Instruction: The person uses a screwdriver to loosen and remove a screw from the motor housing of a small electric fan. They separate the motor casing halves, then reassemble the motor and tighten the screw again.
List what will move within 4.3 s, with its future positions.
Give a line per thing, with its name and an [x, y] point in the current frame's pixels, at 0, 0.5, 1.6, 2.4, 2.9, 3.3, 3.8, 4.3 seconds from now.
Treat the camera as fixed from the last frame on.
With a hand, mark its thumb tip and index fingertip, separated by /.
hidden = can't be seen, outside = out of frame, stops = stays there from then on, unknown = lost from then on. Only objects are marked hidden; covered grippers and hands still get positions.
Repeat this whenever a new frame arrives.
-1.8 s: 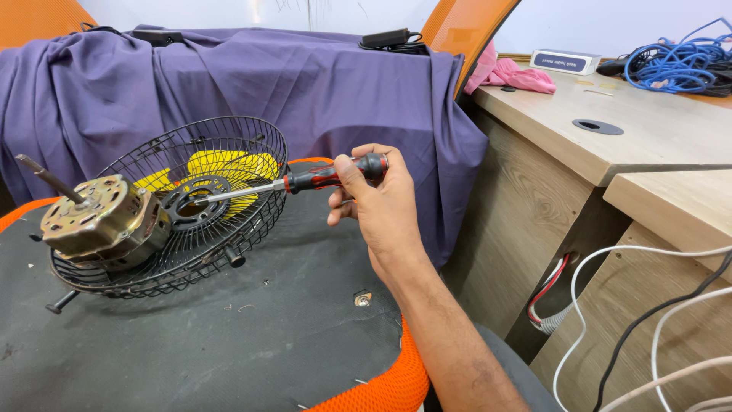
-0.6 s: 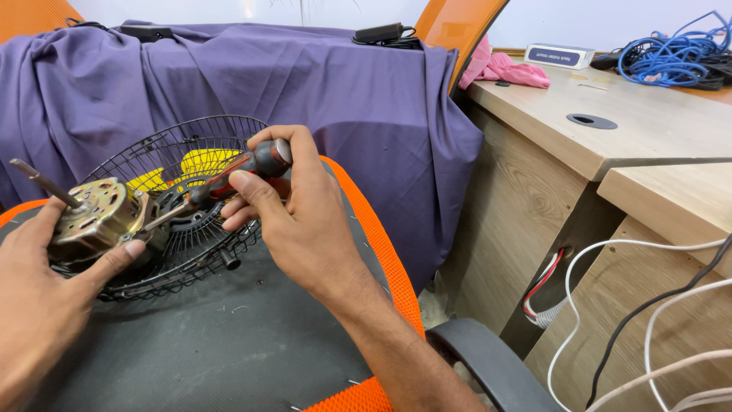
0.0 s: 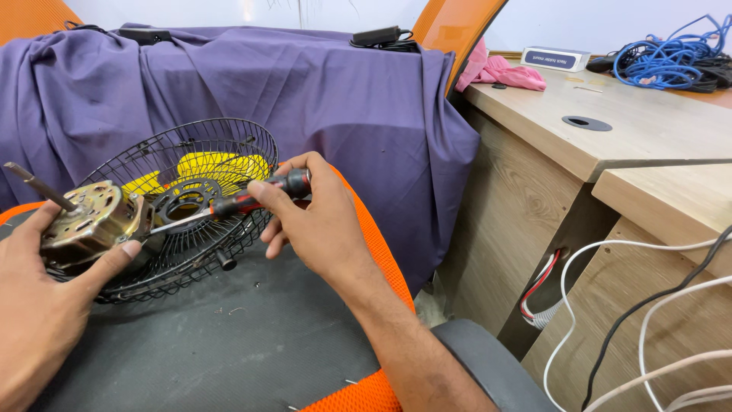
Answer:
red and black screwdriver: [233, 205] [231, 200] [223, 184] [246, 153] [197, 167] [200, 168] [250, 181] [302, 185]
brass-colored fan motor: [98, 229] [99, 229] [101, 225] [105, 226] [104, 225] [103, 229] [145, 214] [189, 204]
left hand: [132, 246]/[57, 205] [131, 242]/[62, 204] [127, 246]/[48, 207] [144, 233]/[66, 219] [152, 243]/[54, 210] [157, 245]/[62, 215] [180, 255]/[111, 175] [220, 242]/[167, 166]
right hand: [258, 188]/[276, 184] [248, 194]/[261, 163] [247, 187]/[257, 158] [264, 114]/[280, 119] [196, 132]/[225, 124] [193, 136]/[224, 126] [265, 142]/[286, 143] [331, 152]/[340, 158]

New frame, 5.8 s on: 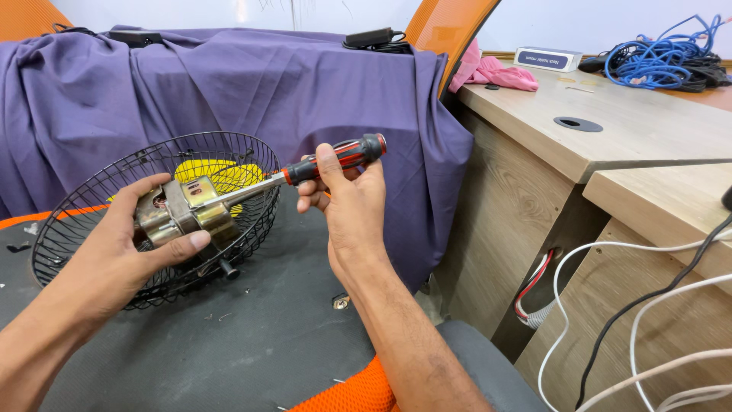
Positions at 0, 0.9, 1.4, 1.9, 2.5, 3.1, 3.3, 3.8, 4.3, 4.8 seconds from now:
red and black screwdriver: [297, 173] [308, 180] [312, 178] [311, 180] [318, 194] [318, 209] [312, 212] [284, 214] [266, 212] [236, 197]
brass-colored fan motor: [186, 217] [199, 216] [201, 208] [199, 211] [208, 226] [209, 241] [201, 244] [167, 257] [148, 264] [113, 270]
left hand: [206, 235]/[165, 180] [208, 211]/[169, 175] [212, 204]/[169, 168] [211, 210]/[164, 175] [221, 227]/[177, 188] [223, 247]/[181, 203] [213, 250]/[170, 206] [182, 262]/[135, 225] [155, 266]/[95, 238] [116, 265]/[61, 247]
right hand: [323, 144]/[331, 151] [340, 156]/[334, 170] [342, 154]/[325, 166] [332, 153]/[342, 163] [348, 174]/[353, 177] [352, 191]/[351, 189] [342, 186]/[338, 191] [311, 185]/[302, 195] [296, 178]/[293, 193] [255, 159]/[268, 169]

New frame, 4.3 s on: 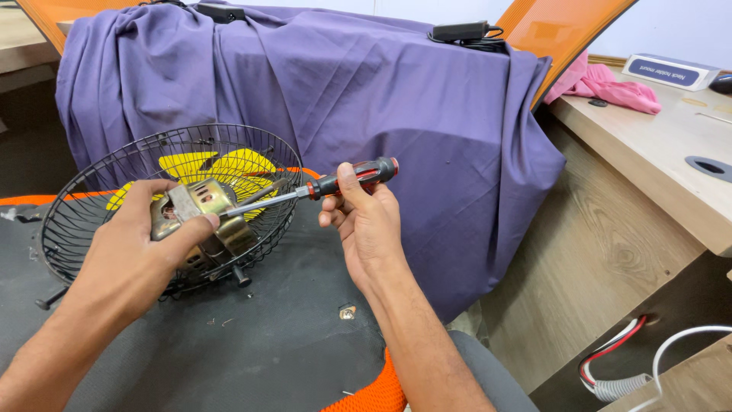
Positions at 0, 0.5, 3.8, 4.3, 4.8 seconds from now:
red and black screwdriver: [313, 189] [288, 171] [304, 160] stops
brass-colored fan motor: [204, 221] [174, 222] [194, 215] stops
left hand: [209, 223]/[163, 189] [177, 217]/[135, 193] unknown
right hand: [346, 160]/[341, 175] [310, 137]/[321, 147] [335, 142]/[335, 128] [326, 135]/[332, 138] [338, 145]/[332, 144]

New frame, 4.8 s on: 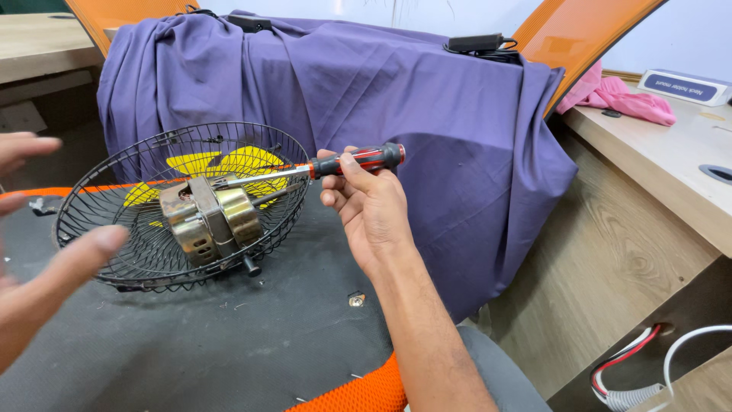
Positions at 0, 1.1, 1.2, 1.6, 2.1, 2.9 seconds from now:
red and black screwdriver: [313, 169] [309, 168] [312, 174] [318, 175] [320, 174] [318, 187]
left hand: [134, 233]/[49, 133] [231, 221]/[182, 179] [225, 215]/[181, 179] [218, 208]/[183, 179] [218, 207]/[176, 174] [239, 244]/[163, 181]
right hand: [352, 155]/[347, 154] [342, 152]/[342, 145] [342, 145]/[337, 151] [345, 151]/[343, 154] [358, 148]/[351, 158] [338, 160]/[347, 158]

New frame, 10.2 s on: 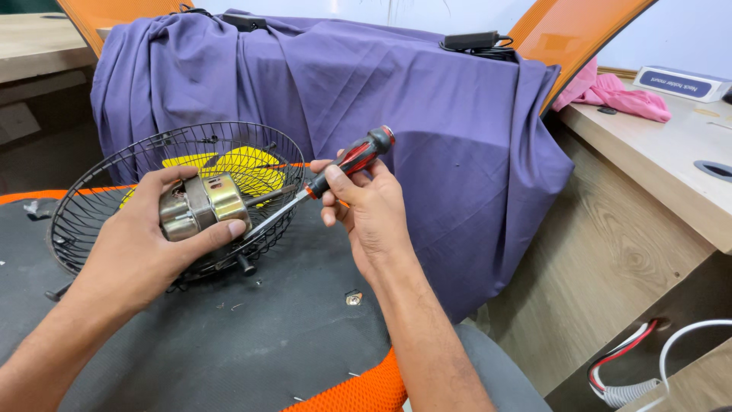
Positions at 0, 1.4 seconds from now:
left hand: [238, 228]/[186, 172] [227, 234]/[170, 179]

